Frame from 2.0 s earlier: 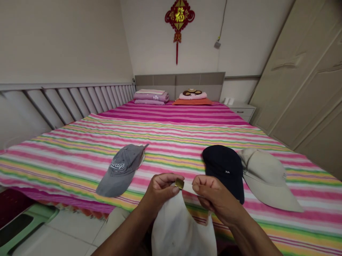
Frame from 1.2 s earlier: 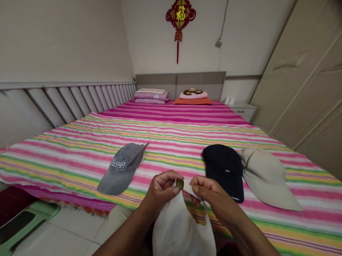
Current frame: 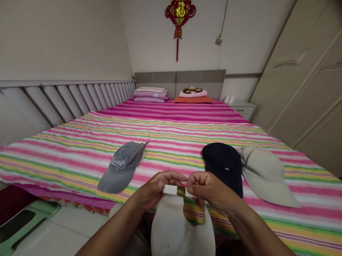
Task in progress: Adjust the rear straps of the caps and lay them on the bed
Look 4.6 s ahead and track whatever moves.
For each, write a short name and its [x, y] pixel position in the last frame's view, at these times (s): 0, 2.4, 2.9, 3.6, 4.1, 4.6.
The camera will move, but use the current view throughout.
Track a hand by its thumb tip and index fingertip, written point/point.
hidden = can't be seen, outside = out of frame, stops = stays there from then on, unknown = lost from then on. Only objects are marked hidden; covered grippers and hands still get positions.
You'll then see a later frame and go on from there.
white cap with black CK logo: [181, 231] [191, 193] [191, 195] [182, 191] [181, 174] [186, 157]
left hand: [165, 184]/[184, 180] [168, 178]/[181, 183] [167, 193]/[172, 188] [164, 193]/[165, 185] [167, 174]/[168, 167] [176, 156]/[176, 153]

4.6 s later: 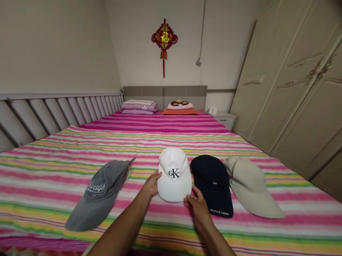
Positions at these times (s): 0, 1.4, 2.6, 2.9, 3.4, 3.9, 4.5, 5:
white cap with black CK logo: [174, 174] [177, 177] [166, 185] stops
gray cap with Always lettering: [101, 192] [101, 192] [101, 192] [101, 192] [101, 193] [100, 187] [121, 193] [151, 223]
left hand: [164, 173]/[164, 170] [168, 177]/[166, 174] [159, 201]/[159, 193] [121, 220]/[123, 217] [85, 229]/[83, 233] [81, 214]/[76, 215] [119, 232]/[121, 210] outside/[138, 239]
right hand: [186, 193]/[192, 186] [186, 211]/[188, 197] [184, 222]/[184, 208] [182, 232]/[179, 218] [180, 234]/[178, 221] [179, 233]/[178, 223] [162, 216]/[152, 231] [169, 190]/[163, 200]

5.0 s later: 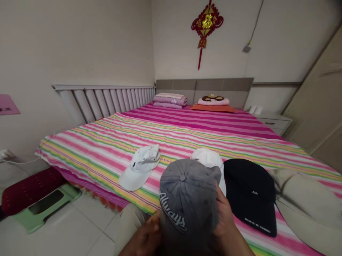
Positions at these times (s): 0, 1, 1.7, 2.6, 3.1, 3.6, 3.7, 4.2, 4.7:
gray cap with Always lettering: [187, 204] [195, 221] [199, 246] [206, 255] [204, 255] [201, 253] stops
left hand: [162, 227]/[168, 213] [160, 180]/[167, 186] [177, 202]/[182, 196] [196, 209]/[198, 207] [197, 209]/[196, 206] [195, 207]/[194, 202] [195, 207]/[193, 203] [195, 208]/[195, 204] [196, 212]/[197, 208]
right hand: [208, 181]/[200, 188] [227, 195]/[214, 202] [233, 235]/[223, 217] [214, 207]/[214, 215] [204, 202]/[206, 213] [201, 201]/[202, 211] [201, 203]/[202, 213] [203, 208]/[200, 207] [199, 209]/[194, 204]

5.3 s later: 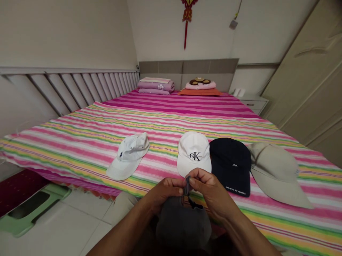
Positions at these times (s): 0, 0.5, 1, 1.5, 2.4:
right hand: [188, 179]/[189, 180] [189, 178]/[189, 180] [188, 189]/[189, 187] [185, 194]/[185, 191] [185, 194]/[181, 177]

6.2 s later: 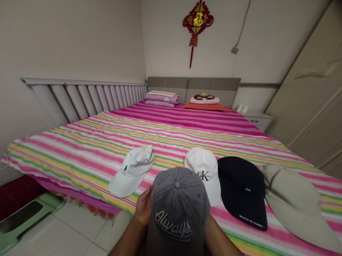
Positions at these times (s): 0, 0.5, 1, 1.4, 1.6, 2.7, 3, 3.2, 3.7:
gray cap with Always lettering: [178, 213] [172, 191] [169, 181] [168, 179] [167, 178] [167, 170] stops
left hand: [155, 187]/[159, 185] [157, 166]/[162, 163] [157, 160]/[163, 157] [158, 157]/[164, 155] [157, 157]/[164, 155] [158, 153]/[161, 158] [168, 148]/[170, 149] [174, 146]/[171, 148] [173, 150]/[170, 147]

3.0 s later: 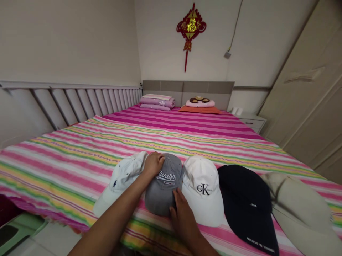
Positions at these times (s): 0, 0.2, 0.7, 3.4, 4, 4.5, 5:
pale mint cap with small dark logo: [121, 182] [121, 182] [121, 182] [121, 182] [123, 185] [151, 216] outside
left hand: [164, 158]/[166, 158] [171, 156]/[167, 157] [170, 159]/[167, 155] [139, 152]/[139, 150] [100, 201]/[99, 199] unknown
right hand: [174, 209]/[174, 191] [174, 216]/[172, 196] [173, 217]/[170, 197] [190, 241]/[183, 232] unknown

